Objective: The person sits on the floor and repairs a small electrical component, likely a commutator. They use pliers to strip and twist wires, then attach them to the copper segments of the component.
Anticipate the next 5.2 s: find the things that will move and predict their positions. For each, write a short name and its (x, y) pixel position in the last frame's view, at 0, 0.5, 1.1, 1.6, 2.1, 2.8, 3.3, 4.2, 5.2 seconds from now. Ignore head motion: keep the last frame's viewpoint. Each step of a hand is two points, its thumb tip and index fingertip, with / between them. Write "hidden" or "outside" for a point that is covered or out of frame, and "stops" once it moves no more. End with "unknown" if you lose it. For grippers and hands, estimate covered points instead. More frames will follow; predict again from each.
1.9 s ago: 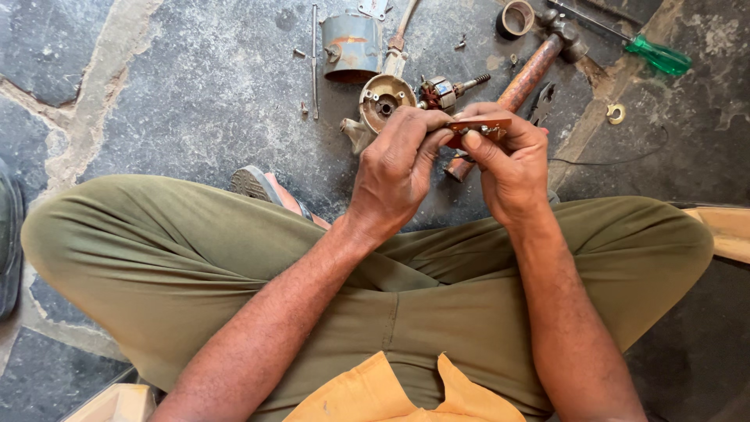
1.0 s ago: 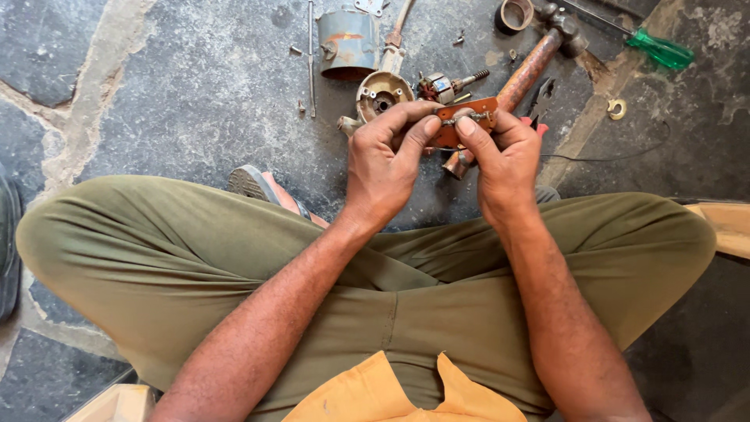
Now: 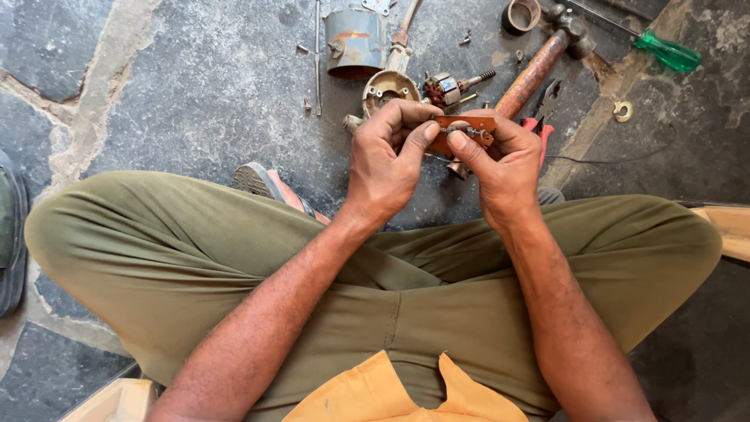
orange-brown brush holder plate with wires: (462, 131) (465, 130) (469, 132) (466, 136) (463, 129) (454, 105) (457, 103) (456, 103) (464, 117)
left hand: (433, 124)/(437, 115) (430, 129)/(437, 118) (435, 128)/(441, 117) (433, 132)/(439, 123) (424, 129)/(430, 121) (413, 119)/(418, 109) (418, 119)/(421, 109) (416, 120)/(422, 110) (424, 126)/(429, 115)
right hand: (455, 137)/(457, 124) (459, 135)/(456, 122) (464, 132)/(460, 126) (457, 140)/(458, 129) (449, 135)/(460, 111) (431, 140)/(432, 125) (428, 142)/(433, 125) (427, 143)/(434, 122) (433, 147)/(469, 128)

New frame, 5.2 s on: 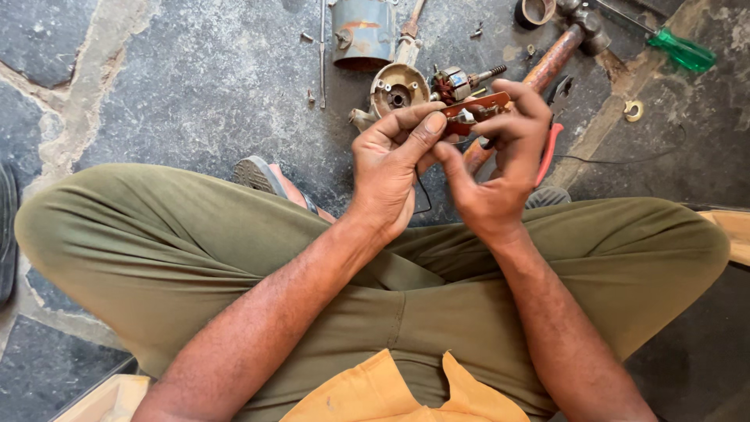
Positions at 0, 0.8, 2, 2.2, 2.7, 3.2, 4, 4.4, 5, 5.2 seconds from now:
orange-brown brush holder plate with wires: (473, 114) (477, 131) (471, 111) (462, 108) (463, 109) (460, 108) (475, 125) (470, 129) (465, 137) (472, 126)
left hand: (432, 122)/(437, 110) (440, 138)/(449, 126) (430, 139)/(432, 125) (424, 139)/(427, 125) (420, 131)/(421, 121) (419, 135)/(419, 125) (435, 131)/(439, 123) (430, 131)/(431, 124) (432, 135)/(431, 128) (434, 125)/(436, 119)
right hand: (441, 144)/(479, 126) (472, 139)/(485, 113) (454, 141)/(456, 130) (448, 140)/(451, 129) (445, 136)/(456, 129) (441, 142)/(444, 129) (478, 126)/(472, 116) (468, 133)/(464, 122) (459, 139)/(456, 127) (468, 127)/(463, 116)

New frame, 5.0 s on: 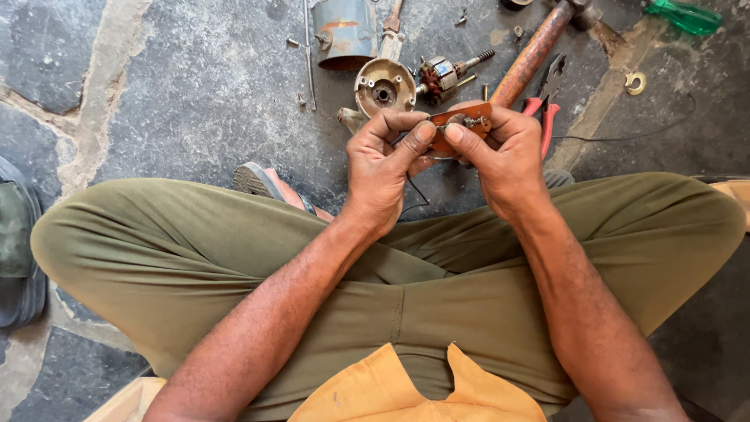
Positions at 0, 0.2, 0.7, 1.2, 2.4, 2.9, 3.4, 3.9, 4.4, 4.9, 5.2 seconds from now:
left hand: (424, 127)/(423, 120) (424, 116)/(427, 111) (423, 120)/(427, 113) (431, 121)/(429, 98) (434, 120)/(431, 100) (430, 122)/(426, 103) (429, 122)/(425, 102) (431, 122)/(433, 95) stops
right hand: (452, 129)/(449, 116) (460, 116)/(455, 105) (459, 122)/(453, 111) (458, 118)/(454, 107) (459, 120)/(454, 110) (451, 126)/(449, 113) (449, 126)/(449, 113) (459, 121)/(461, 106) stops

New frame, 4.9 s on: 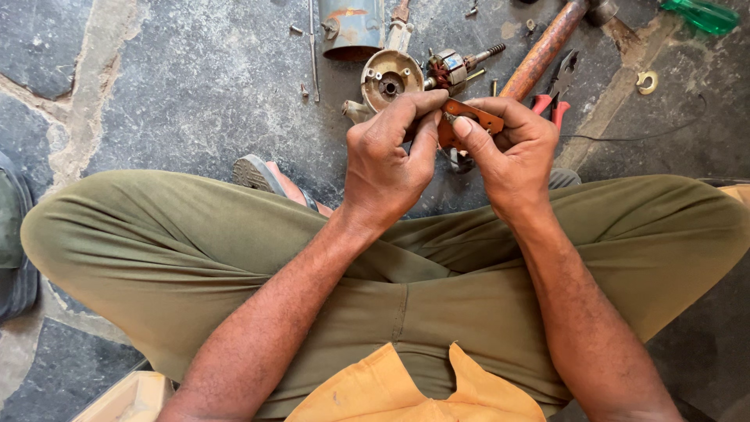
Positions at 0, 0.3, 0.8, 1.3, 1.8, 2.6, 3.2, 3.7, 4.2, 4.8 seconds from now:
orange-brown brush holder plate with wires: (471, 120) (474, 118) (471, 121) (476, 116) (474, 116) (467, 125) (453, 103) (456, 97) (456, 95) (448, 81)
left hand: (434, 114)/(441, 91) (441, 117)/(441, 92) (439, 116)/(437, 95) (441, 120)/(448, 85) (444, 111)/(449, 71) (442, 124)/(446, 98) (442, 108)/(435, 68) (441, 110)/(433, 64) (444, 107)/(438, 74) (440, 102)/(444, 66)
right hand: (460, 122)/(464, 109) (464, 120)/(466, 106) (457, 125)/(460, 110) (471, 118)/(473, 100) (477, 110)/(476, 94) (466, 123)/(460, 108) (461, 116)/(467, 96) (458, 121)/(461, 106) (460, 119)/(463, 104) (440, 142)/(448, 101)

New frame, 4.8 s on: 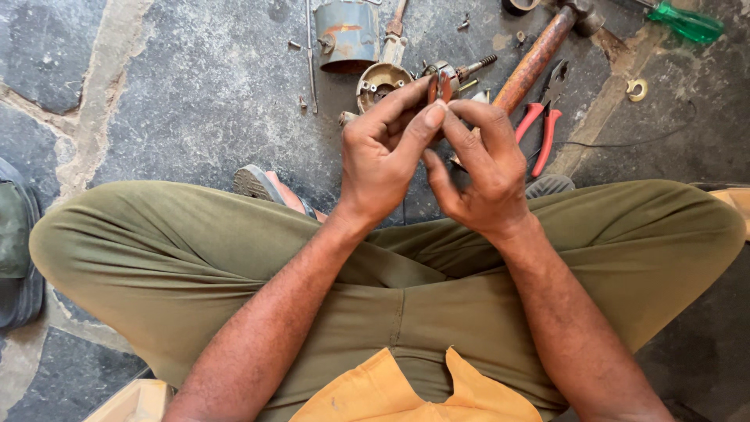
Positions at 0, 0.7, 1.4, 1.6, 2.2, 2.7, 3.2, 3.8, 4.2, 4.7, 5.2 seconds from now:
orange-brown brush holder plate with wires: (441, 91) (432, 127) (423, 126) (424, 125) (431, 121) (427, 125) (424, 126) (432, 120) (464, 104) (463, 120) (455, 125)
left hand: (434, 112)/(437, 77) (446, 127)/(443, 109) (439, 126)/(441, 110) (440, 124)/(439, 102) (444, 128)/(440, 108) (437, 129)/(431, 104) (435, 129)/(432, 109) (437, 126)/(430, 108) (459, 137)/(433, 80) (441, 117)/(438, 91) (430, 118)/(432, 95)
right hand: (434, 150)/(441, 111) (465, 115)/(467, 106) (460, 125)/(464, 122) (459, 126)/(467, 121) (463, 123)/(465, 107) (458, 131)/(463, 103) (454, 133)/(458, 102) (469, 128)/(482, 110) (491, 121)/(472, 91) (485, 109)/(476, 97) (449, 112)/(446, 94)

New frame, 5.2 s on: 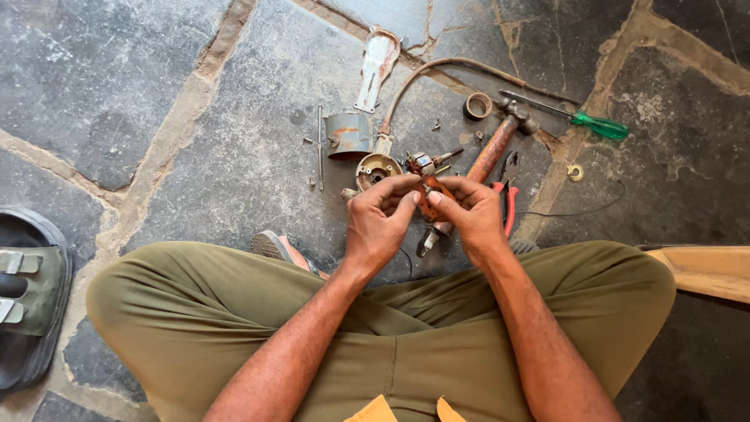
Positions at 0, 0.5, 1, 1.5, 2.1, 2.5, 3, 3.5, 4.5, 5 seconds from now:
orange-brown brush holder plate with wires: (435, 199) (433, 210) (416, 196) (415, 200) (414, 196) (414, 195) (414, 193) (420, 189) (425, 215) (426, 236)
left hand: (414, 194)/(415, 176) (415, 202)/(417, 189) (394, 189)/(398, 163) (409, 196)/(400, 172) (412, 197)/(401, 171) (411, 197)/(401, 174) (413, 195)/(400, 163) (416, 193)/(395, 152) (421, 204)/(429, 179) (429, 232)/(448, 212)
right hand: (430, 189)/(426, 176) (425, 196)/(420, 187) (432, 189)/(425, 179) (431, 196)/(424, 186) (433, 196)/(425, 186) (429, 196)/(422, 187) (433, 193)/(425, 184) (439, 193)/(432, 184) (449, 189)/(454, 182) (451, 210)/(445, 206)

